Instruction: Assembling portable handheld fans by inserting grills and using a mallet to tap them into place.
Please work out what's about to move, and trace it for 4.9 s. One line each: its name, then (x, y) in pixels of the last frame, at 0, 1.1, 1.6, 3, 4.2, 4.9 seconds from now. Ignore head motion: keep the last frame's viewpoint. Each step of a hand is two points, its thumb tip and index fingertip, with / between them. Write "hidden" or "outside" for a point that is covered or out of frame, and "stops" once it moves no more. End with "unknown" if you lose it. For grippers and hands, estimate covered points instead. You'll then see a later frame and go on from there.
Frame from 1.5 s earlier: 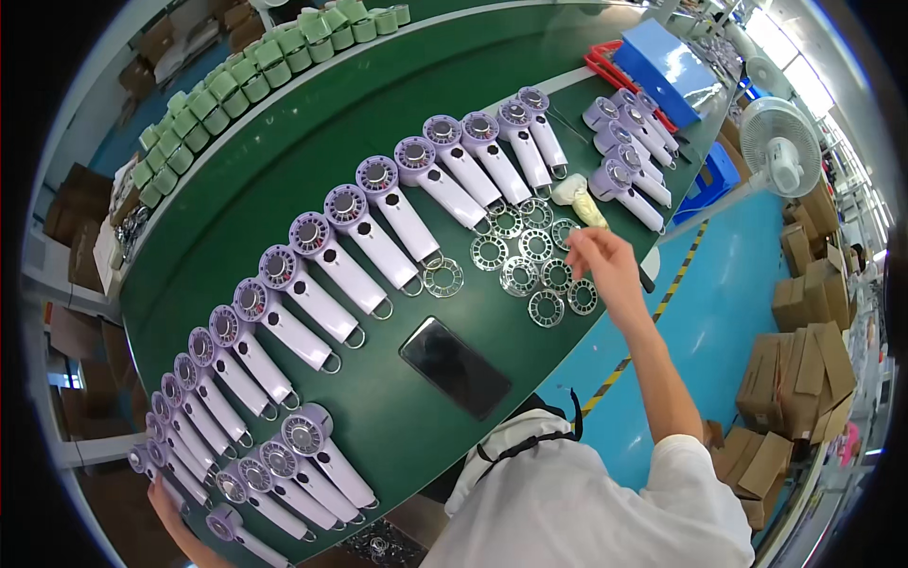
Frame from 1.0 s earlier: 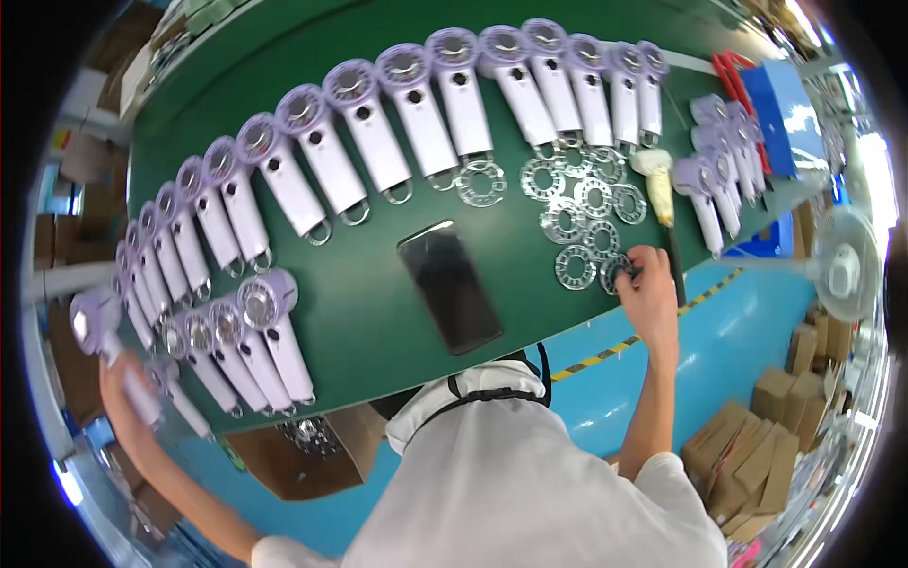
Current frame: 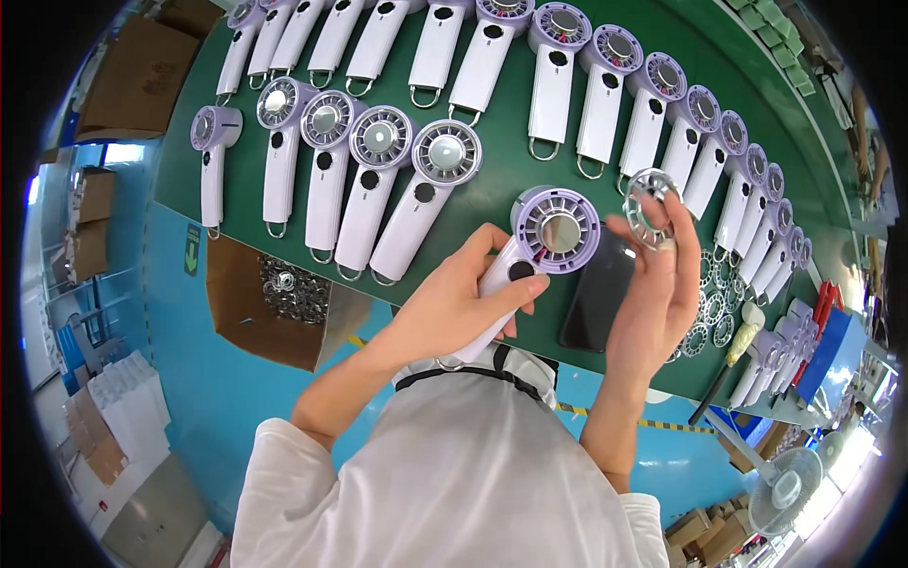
lilac handheld fan: (521, 270) (518, 245) (544, 281) (522, 289) (531, 260) (525, 258)
mallet with taped head: (738, 348) (738, 348) (738, 348) (738, 348) (655, 259) (652, 293)
chrome ring grill: (651, 207) (561, 292) (600, 271) (538, 279) (559, 240) (553, 240)
left hand: (544, 284)/(520, 269) (542, 273)/(516, 232) (555, 300)/(537, 269) (507, 280)/(505, 286) (533, 256)/(509, 272) (529, 250)/(504, 280)
right hand: (665, 243)/(670, 197) (568, 285)/(581, 262) (615, 268)/(632, 241) (535, 317)/(557, 232) (661, 315)/(666, 281) (658, 343)/(667, 310)

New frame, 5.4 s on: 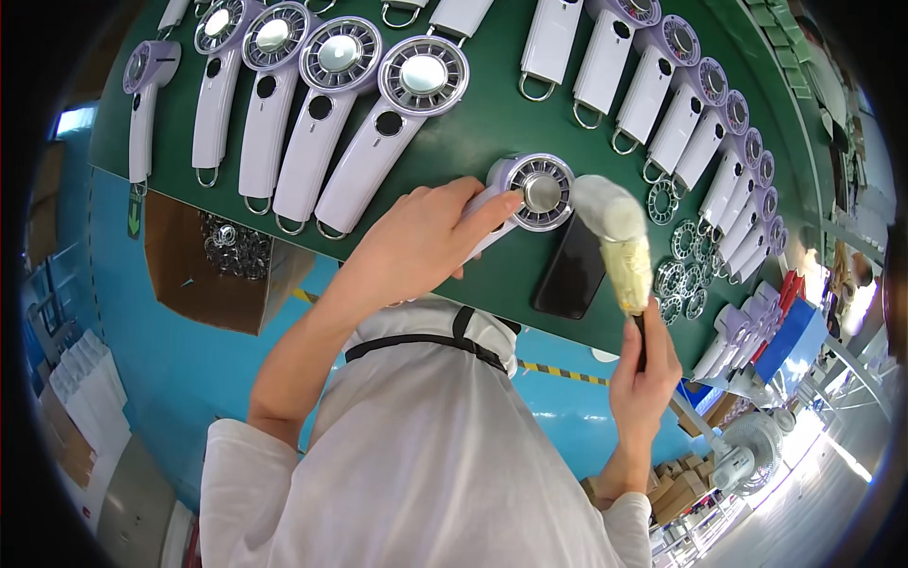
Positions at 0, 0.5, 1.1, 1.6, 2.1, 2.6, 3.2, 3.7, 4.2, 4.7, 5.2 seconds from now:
lilac handheld fan: (499, 210) (499, 210) (499, 212) (467, 152) (457, 148) (516, 170) stops
lilac handheld fan: (756, 240) (756, 240) (756, 240) (756, 240) (756, 240) (756, 234) (720, 315) (694, 328) (693, 336) (682, 310) (688, 318)
mallet with taped head: (629, 270) (636, 303) (628, 252) (706, 332) (712, 321) stops
chrome ring grill: (541, 192) (541, 189) (542, 190) (479, 119) (459, 104) (515, 114) stops
left hand: (514, 202)/(477, 233) (515, 198)/(476, 233) (522, 207)/(480, 224) (463, 171)/(423, 140) (408, 177)/(378, 132) (453, 235)/(448, 199) (698, 322)/(683, 280) (666, 328)/(645, 290) (660, 336)/(643, 297) (649, 315)/(635, 281) (649, 311)/(641, 286)
right hand: (632, 324)/(646, 291) (627, 353)/(643, 319) (627, 309)/(641, 281) (677, 352)/(679, 349) (702, 334)/(711, 336) (737, 219)/(743, 237) (674, 310)/(717, 302) (693, 307)/(732, 296) (690, 313)/(731, 305) (681, 288)/(722, 276) (688, 303)/(735, 288)

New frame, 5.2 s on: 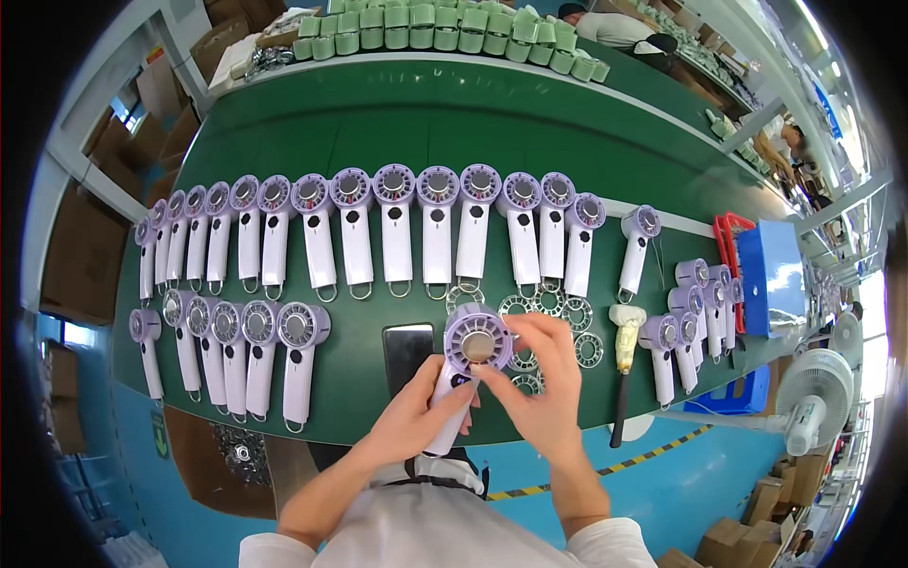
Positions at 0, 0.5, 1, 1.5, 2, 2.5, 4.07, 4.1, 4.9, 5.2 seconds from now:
lilac handheld fan: (461, 379) (377, 366) (332, 366) (363, 382) (379, 364) (369, 380) (337, 364) (344, 364) (380, 389) (378, 393)
chrome ring grill: (525, 388) (525, 388) (525, 388) (519, 393) (534, 375) (491, 369) (445, 343) (453, 346) (411, 369) (391, 373)
left hand: (471, 390)/(468, 375) (384, 381)/(389, 354) (339, 378)/(345, 356) (372, 392)/(372, 369) (387, 369)/(388, 345) (382, 384)/(381, 358) (353, 362)/(355, 348) (355, 367)/(355, 354) (402, 393)/(393, 386) (404, 401)/(391, 391)
right hand: (487, 365)/(507, 325) (511, 366)/(527, 348) (546, 386)/(557, 380) (531, 395)/(541, 385) (530, 387)/(539, 365) (497, 368)/(507, 361) (464, 331)/(469, 324) (467, 335)/(472, 327) (425, 351)/(420, 334) (405, 353)/(394, 339)

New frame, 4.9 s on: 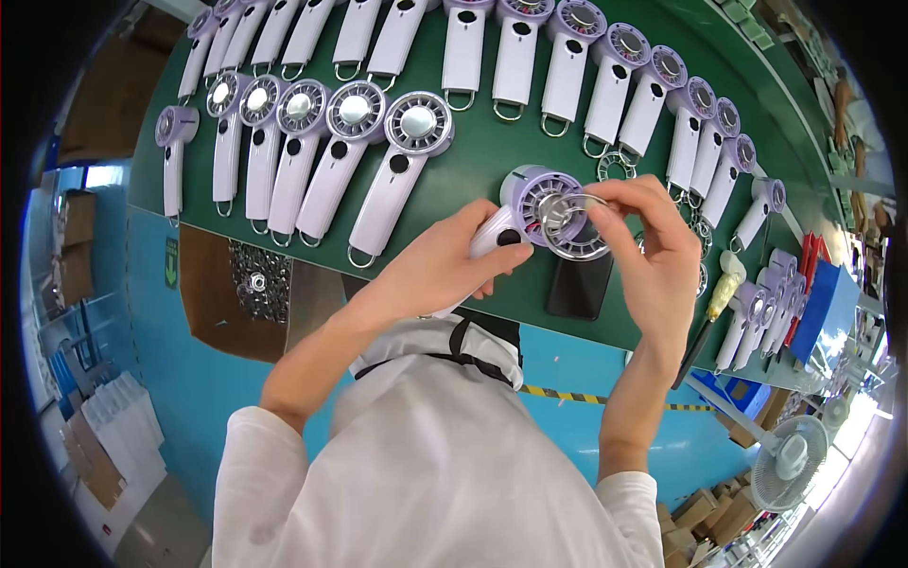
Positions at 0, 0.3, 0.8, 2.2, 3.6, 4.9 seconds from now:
lilac handheld fan: (508, 239) (506, 243) (509, 250) (507, 265) (493, 234) (496, 236)
mallet with taped head: (718, 302) (718, 302) (718, 302) (718, 302) (681, 258) (611, 261)
chrome ring grill: (577, 226) (561, 222) (553, 228) (542, 231) (525, 199) (528, 202)
left hand: (532, 252)/(507, 239) (533, 263)/(502, 245) (536, 275)/(506, 254) (513, 238)/(512, 276) (507, 213)/(488, 251) (514, 217)/(487, 254)
right hand: (594, 210)/(597, 189) (576, 204)/(573, 181) (557, 211)/(554, 187) (553, 259)/(553, 209) (661, 311)/(668, 290) (621, 311)/(630, 276)

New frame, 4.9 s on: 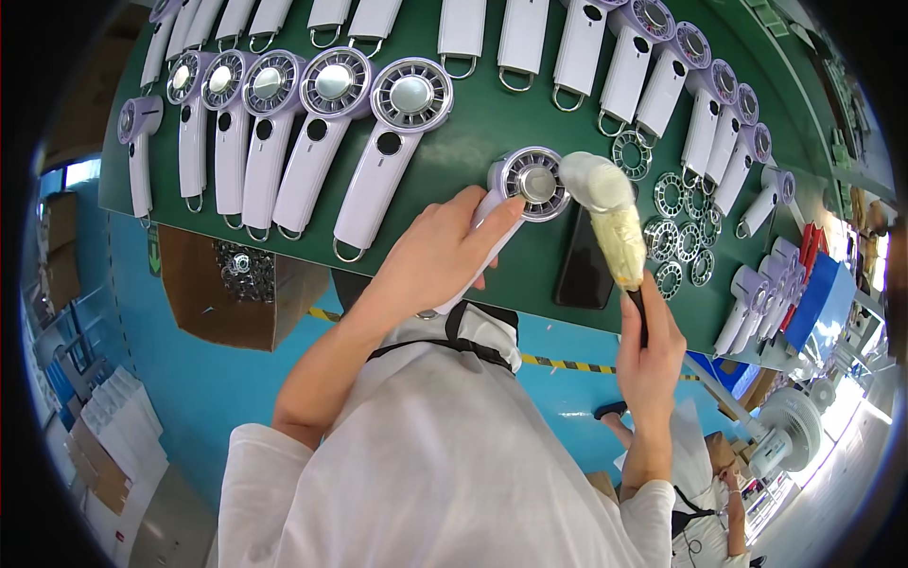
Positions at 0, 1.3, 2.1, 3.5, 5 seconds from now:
lilac handheld fan: (499, 222) (502, 220) (498, 222) (439, 154) (466, 155)
lilac handheld fan: (768, 200) (768, 200) (768, 200) (768, 200) (537, 209)
mallet with taped head: (621, 248) (597, 291) (617, 263) (709, 295) (728, 304)
chrome ring grill: (536, 185) (538, 180) (536, 184) (477, 106) (492, 107)
left hand: (521, 204)/(488, 240) (520, 205)/(495, 235) (520, 205)/(492, 238) (465, 161)/(426, 123) (579, 252)/(562, 220)
right hand: (631, 304)/(642, 268) (607, 344)/(619, 309) (625, 321)/(640, 286) (689, 324)/(697, 324) (632, 267)/(668, 236)

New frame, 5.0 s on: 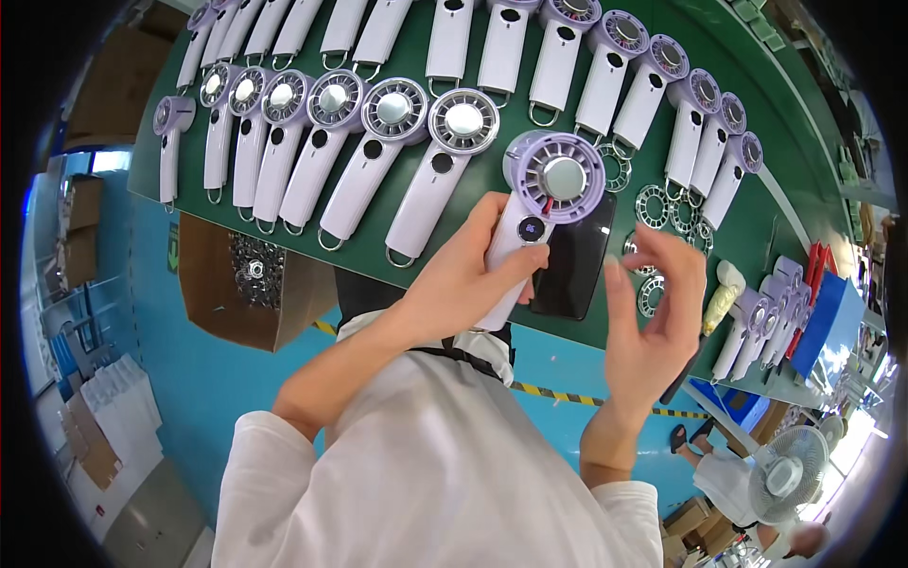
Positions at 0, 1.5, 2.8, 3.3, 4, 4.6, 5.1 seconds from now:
lilac handheld fan: (531, 229) (540, 260) (531, 258) (504, 249) (505, 246) (498, 241) (526, 247)
chrome ring grill: (644, 251) (644, 251) (644, 251) (644, 251) (645, 253) (615, 294) (606, 333)
left hand: (545, 252)/(533, 226) (535, 278)/(516, 252) (533, 275)/(517, 246) (523, 263)/(511, 242) (517, 262)/(512, 240) (512, 255)/(510, 233) (517, 260)/(520, 238)
right hand: (598, 266)/(630, 231) (546, 228)/(572, 185) (543, 230)/(570, 185) (687, 259)/(698, 248) (660, 256)/(671, 247) (630, 300)/(642, 282) (601, 357)/(603, 346)

